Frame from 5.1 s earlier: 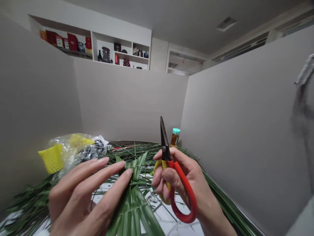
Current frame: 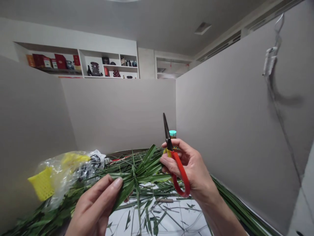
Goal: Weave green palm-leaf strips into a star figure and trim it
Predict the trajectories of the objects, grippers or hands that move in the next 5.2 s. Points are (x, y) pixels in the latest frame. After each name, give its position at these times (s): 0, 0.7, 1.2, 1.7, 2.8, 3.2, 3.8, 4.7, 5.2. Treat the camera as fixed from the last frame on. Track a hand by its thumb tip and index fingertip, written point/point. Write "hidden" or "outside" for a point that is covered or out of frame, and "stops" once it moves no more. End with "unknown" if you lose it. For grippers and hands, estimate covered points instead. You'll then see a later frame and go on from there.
red and yellow handled scissors: (171, 152) (183, 150) (177, 154) (177, 155) (162, 164) (165, 159) (156, 168) (153, 165) (153, 163)
woven green palm-leaf star figure: (135, 177) (140, 171) (135, 175) (134, 177) (116, 183) (124, 178) (114, 181) (118, 182) (115, 185)
right hand: (155, 163)/(164, 148) (167, 151)/(174, 144) (162, 155)/(170, 147) (161, 157)/(168, 147) (145, 176)/(154, 157) (148, 165)/(158, 153) (139, 174)/(148, 160) (141, 181)/(149, 155) (142, 173)/(151, 154)

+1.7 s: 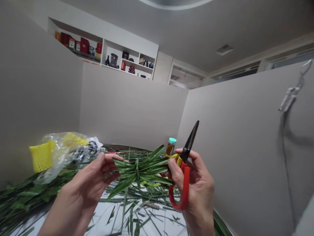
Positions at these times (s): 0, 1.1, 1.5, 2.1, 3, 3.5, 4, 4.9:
red and yellow handled scissors: (183, 163) (166, 168) (170, 163) (160, 170) (157, 166) (158, 164) (145, 175) (154, 179)
woven green palm-leaf star figure: (137, 172) (120, 173) (129, 170) (119, 171) (121, 173) (118, 175) (104, 168) (107, 171)
left hand: (107, 153)/(116, 152) (124, 170)/(123, 166) (100, 155)/(116, 161) (131, 172)/(127, 173) (133, 177)/(128, 198) (135, 176)/(129, 193) (123, 170)/(120, 177) (126, 169)/(123, 195)
right hand: (167, 161)/(175, 153) (149, 174)/(160, 158) (154, 164)/(163, 156) (143, 171)/(153, 160) (143, 178)/(156, 156) (146, 171)/(158, 155) (131, 186)/(145, 163) (141, 180)/(152, 163)

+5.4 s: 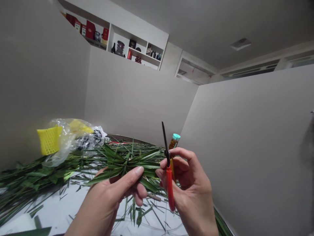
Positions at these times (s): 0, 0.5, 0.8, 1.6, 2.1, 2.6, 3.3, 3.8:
red and yellow handled scissors: (169, 168) (168, 163) (169, 163) (150, 196) (161, 183) (171, 172) (180, 173) (174, 180)
woven green palm-leaf star figure: (126, 163) (128, 165) (128, 165) (109, 154) (97, 147) (120, 158) (127, 162) (98, 146)
left hand: (142, 164)/(140, 199) (142, 167)/(139, 198) (144, 167)/(140, 186) unknown
right hand: (157, 170)/(167, 156) (154, 170)/(166, 154) (154, 171)/(166, 155) (143, 208)/(138, 190) (148, 199)/(149, 175) (151, 172)/(160, 159) (159, 171)/(169, 158) (160, 198)/(163, 175)

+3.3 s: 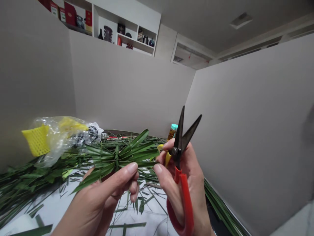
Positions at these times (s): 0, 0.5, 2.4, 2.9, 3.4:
red and yellow handled scissors: (176, 164) (171, 171) (163, 182) (165, 184) (164, 184)
woven green palm-leaf star figure: (117, 158) (81, 143) hidden (102, 153) (100, 152)
left hand: (130, 157)/(128, 172) (109, 149)/(105, 153) unknown
right hand: (154, 164)/(163, 149) (156, 191)/(159, 168) (134, 206)/(151, 183) (141, 195)/(152, 188) (140, 198)/(150, 180)

